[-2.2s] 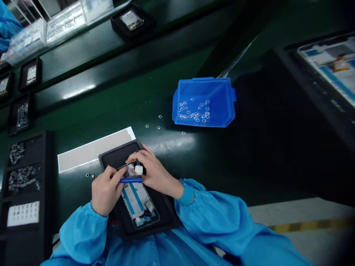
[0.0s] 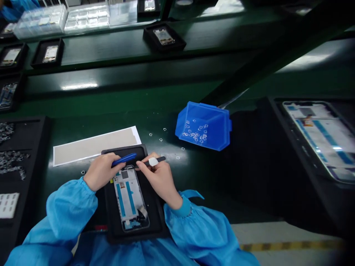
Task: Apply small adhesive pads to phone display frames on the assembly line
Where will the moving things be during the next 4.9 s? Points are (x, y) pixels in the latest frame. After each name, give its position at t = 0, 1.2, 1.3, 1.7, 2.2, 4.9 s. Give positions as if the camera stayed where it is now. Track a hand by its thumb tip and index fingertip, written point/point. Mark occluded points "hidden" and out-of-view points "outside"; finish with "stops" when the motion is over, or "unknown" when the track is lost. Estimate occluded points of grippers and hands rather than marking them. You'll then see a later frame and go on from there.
blue pick-up pen with cream tip: (122, 160) (125, 161) (125, 161) (127, 162) (129, 162) hidden
black tweezers with white pad: (152, 162) (149, 165) (149, 165) (150, 165) (147, 167) (317, 224)
right hand: (137, 161)/(141, 167) (136, 162)/(139, 168) (136, 162)/(139, 168) (136, 162)/(139, 169) (136, 164)/(140, 170) (268, 210)/(277, 191)

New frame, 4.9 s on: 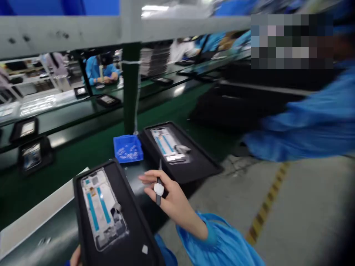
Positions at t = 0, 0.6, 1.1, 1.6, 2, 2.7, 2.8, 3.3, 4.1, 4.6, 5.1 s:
blue pick-up pen with cream tip: hidden (33, 260) outside (19, 264) (20, 247) outside outside outside (40, 230) (47, 227) (55, 227)
black tweezers with white pad: (159, 185) (86, 215) (91, 207) (95, 205) (75, 223) (57, 228) (51, 233) (58, 225) (93, 201) (116, 177) (99, 201)
right hand: (145, 189)/(144, 177) (82, 219)/(74, 216) (83, 208)/(79, 205) (86, 206)/(83, 203) (61, 239)/(62, 221) (49, 243)/(43, 235) (54, 240)/(40, 243) (43, 239)/(46, 229) (86, 204)/(85, 196) (113, 175)/(108, 173) (99, 206)/(90, 199)

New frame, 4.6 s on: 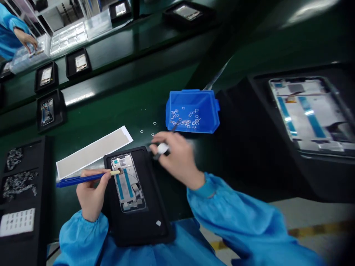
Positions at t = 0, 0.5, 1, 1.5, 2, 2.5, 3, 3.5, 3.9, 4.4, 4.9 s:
blue pick-up pen with cream tip: (89, 178) (96, 179) (107, 183) (110, 180) (119, 187) (112, 174) (121, 177) (130, 196) (132, 194) (131, 180) (136, 150)
black tweezers with white pad: (164, 146) (137, 165) (139, 171) (138, 172) (138, 172) (139, 172) (138, 172) (139, 172) (141, 171) (159, 138) (148, 128)
left hand: (107, 172)/(102, 175) (113, 173)/(109, 173) (123, 177)/(121, 174) (126, 176)/(124, 173) (129, 178)/(128, 175) (127, 172)/(125, 171) (129, 173)/(127, 172) (119, 187)/(125, 178) (120, 184)/(126, 174) (118, 171)/(123, 158) (131, 151)/(134, 142)
right hand: (159, 142)/(154, 138) (137, 169)/(128, 162) (140, 171)/(131, 166) (139, 171)/(131, 166) (140, 171)/(131, 165) (139, 170)/(131, 165) (138, 170)/(131, 166) (138, 170)/(132, 169) (137, 170)/(132, 169) (149, 134)/(142, 133) (137, 127)/(144, 130)

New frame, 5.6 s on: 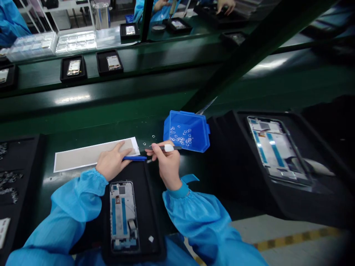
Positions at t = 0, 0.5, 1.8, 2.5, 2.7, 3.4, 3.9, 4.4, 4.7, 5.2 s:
blue pick-up pen with cream tip: (133, 158) (123, 175) (126, 176) (129, 178) (130, 177) (112, 239) (55, 112) (126, 125) (124, 202) (69, 212)
black tweezers with white pad: (165, 149) (148, 185) (148, 184) (148, 186) (147, 186) (167, 187) outside outside (298, 220) (171, 213)
black tray with phone display frame and white scrap: (133, 213) (133, 213) (133, 213) (133, 213) (133, 213) (135, 210) (79, 109) (62, 107) stops
black tray with film-covered phone display frame: (283, 163) (283, 163) (283, 163) (283, 163) (283, 163) (283, 163) (289, 158) (335, 164) (197, 206) (136, 210)
left hand: (128, 157)/(130, 149) (121, 178)/(121, 180) (123, 179)/(122, 179) (123, 180)/(123, 180) (123, 180)/(122, 180) (109, 238)/(104, 211) (70, 115)/(63, 118) (139, 133)/(131, 122) (137, 204)/(130, 167) (78, 207)/(81, 199)
right hand: (152, 142)/(155, 149) (136, 180)/(139, 188) (136, 179)/(139, 188) (135, 180)/(139, 189) (135, 180)/(139, 189) (156, 180)/(150, 178) outside outside (271, 205)/(264, 185) (158, 207)/(158, 193)

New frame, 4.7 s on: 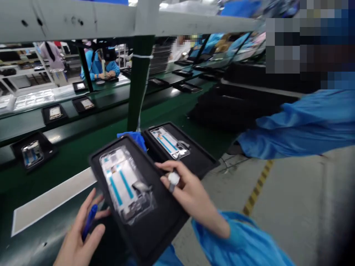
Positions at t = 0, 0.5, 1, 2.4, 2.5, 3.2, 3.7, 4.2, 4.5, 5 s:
blue pick-up pen with cream tip: (89, 222) outside (31, 256) outside outside outside (28, 253) (35, 237) (38, 240) (51, 234)
black tweezers with white pad: (174, 179) (138, 219) (91, 216) (73, 217) (75, 217) (82, 212) (86, 207) (135, 150) (132, 153) (96, 196)
black tray with film-covered phone display frame: (140, 198) (113, 235) (110, 237) stops
left hand: (99, 218)/(93, 189) (48, 262)/(52, 253) (46, 245)/(46, 243) outside outside (43, 248)/(48, 247) (51, 233)/(39, 242) (56, 225)/(45, 228) (63, 224)/(50, 228) (69, 222)/(63, 224)
right hand: (163, 176)/(160, 167) (128, 219)/(127, 206) (82, 224)/(73, 221) (53, 236)/(64, 220) (53, 237)/(65, 221) (64, 225)/(71, 212) (73, 218)/(77, 208) (129, 153)/(129, 149) (123, 157)/(124, 153) (100, 198)/(89, 202)

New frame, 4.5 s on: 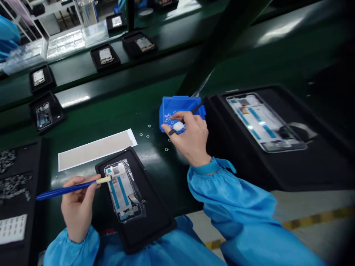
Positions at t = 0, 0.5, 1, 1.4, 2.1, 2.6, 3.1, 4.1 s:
blue pick-up pen with cream tip: (74, 188) (84, 186) (103, 183) (107, 179) (111, 176) (106, 175) (109, 175) (75, 176)
black tweezers with white pad: (180, 124) (125, 163) (136, 167) (135, 167) stops
left hand: (94, 182)/(83, 181) (99, 180)/(94, 179) (114, 179)/(111, 175) (118, 175)/(116, 172) (121, 174)/(120, 171) (117, 175)/(115, 171) (119, 174)/(118, 169) (98, 172)/(98, 171)
right hand: (165, 128)/(168, 123) (129, 166)/(118, 166) (134, 169)/(126, 167) (134, 168)/(127, 166) (133, 168)/(126, 167) (137, 170)/(126, 165) (136, 168)/(126, 166) (132, 170)/(125, 168)

